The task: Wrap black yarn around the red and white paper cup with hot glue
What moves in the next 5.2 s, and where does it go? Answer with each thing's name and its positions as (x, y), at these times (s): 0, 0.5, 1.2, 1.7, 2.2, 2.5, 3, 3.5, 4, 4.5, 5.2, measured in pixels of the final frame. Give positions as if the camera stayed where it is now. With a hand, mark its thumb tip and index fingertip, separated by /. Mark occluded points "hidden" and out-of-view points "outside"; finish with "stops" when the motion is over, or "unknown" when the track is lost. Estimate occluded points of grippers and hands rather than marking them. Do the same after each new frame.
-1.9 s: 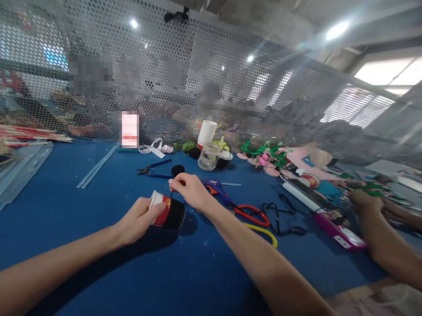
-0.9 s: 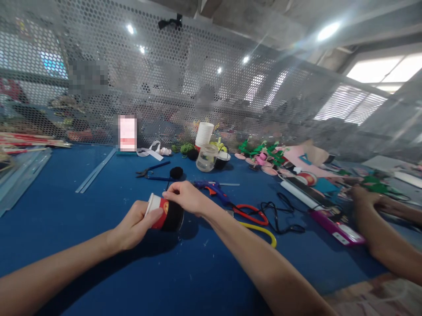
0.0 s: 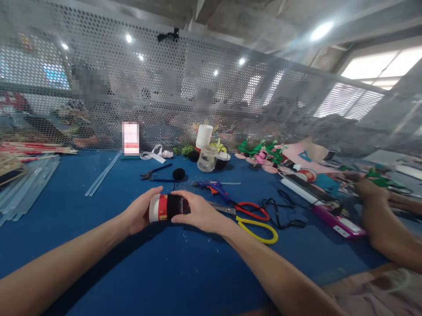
red and white paper cup wrapped in black yarn: (167, 207) (169, 217) (170, 219) (171, 217) (172, 214) (174, 211) (172, 217) (171, 213) (170, 209) (167, 209) (166, 209)
blue hot glue gun: (214, 187) (214, 187) (214, 187) (214, 187) (214, 187) (214, 187) (214, 187) (213, 185) (214, 174) (204, 203) (201, 214)
ball of black yarn: (179, 175) (179, 175) (175, 154) (178, 157) stops
left hand: (165, 188)/(167, 200) (176, 204)/(169, 214) (178, 209)/(166, 220) (175, 202)/(166, 218) (176, 205)/(163, 222) (175, 206)/(166, 223) (176, 203)/(166, 219) (174, 200)/(166, 218) (171, 196)/(163, 216) (168, 194)/(163, 212) (168, 193)/(163, 210)
right hand: (172, 221)/(169, 194) (178, 178)/(172, 194) (175, 152)/(173, 166) (176, 184)/(164, 201) (188, 180)/(173, 190) (181, 187)/(171, 198) (176, 197)/(162, 203) (215, 184)/(214, 186) (214, 189)/(213, 185) (201, 213)/(203, 219) (202, 218)/(201, 223)

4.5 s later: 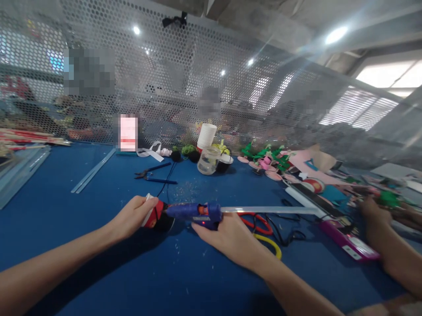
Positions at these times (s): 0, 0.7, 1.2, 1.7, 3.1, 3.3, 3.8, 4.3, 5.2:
blue hot glue gun: (200, 212) (195, 225) (196, 224) (196, 223) (202, 211) (203, 215) (202, 210) (200, 206) (200, 206)
left hand: (161, 198)/(154, 218) (161, 197)/(153, 216) (161, 199)/(154, 220) (161, 198)/(154, 220) (161, 200)/(152, 223) (162, 201)/(151, 224) (161, 203)/(151, 226) (162, 204)/(155, 230) (163, 205)/(153, 229)
right hand: (196, 223)/(198, 229) (197, 229)/(195, 234) (198, 230)/(197, 235) (200, 231)/(197, 235) (200, 222)/(207, 231) (201, 225)/(209, 235) (199, 221)/(209, 230) (198, 217)/(207, 226) (197, 217)/(207, 227)

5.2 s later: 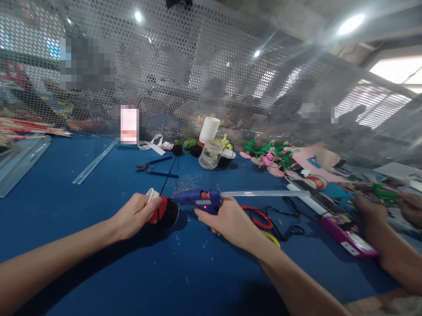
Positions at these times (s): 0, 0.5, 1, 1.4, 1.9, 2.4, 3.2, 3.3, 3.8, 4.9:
red and white paper cup wrapped in black yarn: (162, 210) (162, 208) (161, 207) (161, 207) (162, 208) (162, 208) (166, 215) (166, 215) (163, 214) (168, 218)
blue hot glue gun: (202, 199) (203, 210) (198, 218) (197, 219) (207, 196) (215, 179) (217, 189) stops
left hand: (164, 197)/(154, 221) (162, 194)/(153, 215) (162, 191)/(154, 213) (162, 192)/(156, 212) (161, 192)/(155, 213) (162, 193)/(153, 215) (166, 204)/(156, 227) (168, 205)/(157, 229) (164, 195)/(155, 211) (163, 210)/(148, 233)
right hand: (198, 210)/(207, 220) (202, 218)/(208, 226) (201, 225)/(199, 228) (201, 226)/(200, 231) (201, 208)/(211, 220) (212, 180)/(213, 191) (161, 189)/(159, 198) (161, 192)/(160, 196) (177, 181)/(177, 188) (169, 193)/(174, 201)

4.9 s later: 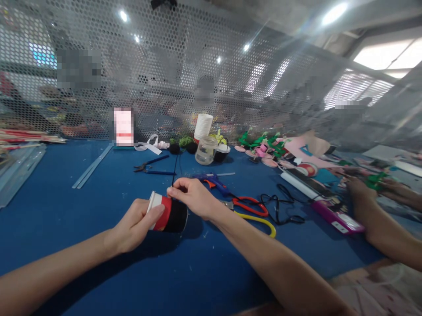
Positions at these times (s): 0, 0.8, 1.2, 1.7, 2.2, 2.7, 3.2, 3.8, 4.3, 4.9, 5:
red and white paper cup wrapped in black yarn: (168, 213) (167, 211) (165, 204) (165, 213) (162, 206) (158, 203) stops
blue hot glue gun: (212, 180) (212, 180) (212, 180) (212, 180) (208, 179) (206, 160) (193, 189) (193, 197) (192, 200) (189, 204) (190, 203)
left hand: (163, 206)/(149, 229) (159, 210)/(148, 231) (162, 190)/(159, 211) (170, 201)/(159, 216) (166, 198)/(152, 213) (162, 193)/(147, 207) (159, 191)/(147, 207) (158, 190)/(150, 207) stops
right hand: (167, 190)/(172, 197) (172, 180)/(169, 196) (172, 211)/(167, 194) (163, 237)/(160, 198) (210, 182)/(208, 180) (206, 175)/(205, 173) (191, 202)/(191, 201) (194, 210)/(194, 213) (197, 210)/(194, 215) (196, 213)/(191, 216) (197, 213)/(191, 215)

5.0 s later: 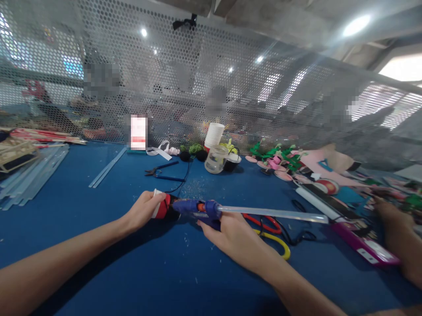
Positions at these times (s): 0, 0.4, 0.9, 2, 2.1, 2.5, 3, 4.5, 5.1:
red and white paper cup wrapped in black yarn: (167, 206) (170, 208) (150, 200) (161, 202) (161, 202) (161, 202) (164, 200) (176, 212) (181, 214)
blue hot glue gun: (201, 210) (211, 192) (223, 176) (220, 175) (220, 176) (224, 174) (218, 184) (227, 187) (227, 187)
left hand: (168, 194)/(161, 208) (171, 196)/(161, 211) (163, 184)/(144, 197) (134, 130)/(136, 113) (135, 130)/(138, 114) (143, 150)/(138, 160) (166, 187)/(170, 199) (179, 194)/(173, 210) (180, 201)/(174, 217)
right hand: (206, 221)/(200, 222) (210, 204)/(210, 204) (221, 181)/(222, 191) (220, 180)/(221, 191) (220, 180)/(221, 191) (224, 178)/(223, 189) (220, 184)/(222, 189) (196, 179)/(194, 186) (193, 182)/(192, 191)

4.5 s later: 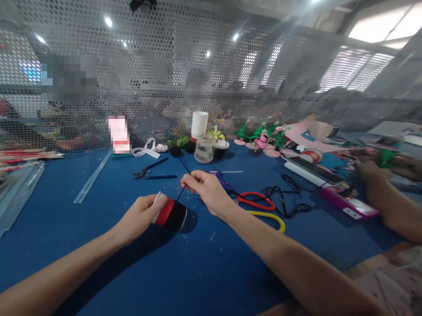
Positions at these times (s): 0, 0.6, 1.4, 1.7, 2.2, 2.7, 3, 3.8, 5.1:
red and white paper cup wrapped in black yarn: (170, 213) (175, 214) (174, 215) (174, 216) (173, 218) (169, 205) (165, 201) (166, 214) (166, 214)
left hand: (169, 195)/(166, 212) (170, 202)/(168, 219) (166, 207)/(165, 226) (166, 208)/(163, 226) (165, 207)/(165, 226) (161, 200)/(165, 212) (162, 193)/(167, 200) (170, 200)/(168, 215) (168, 201)/(158, 220)
right hand: (184, 176)/(184, 184) (182, 179)/(183, 189) (176, 189)/(182, 200) (173, 193)/(184, 203) (172, 195)/(182, 206) (179, 180)/(172, 202) (174, 185)/(169, 200) (174, 187)/(161, 197) (220, 185)/(220, 187)

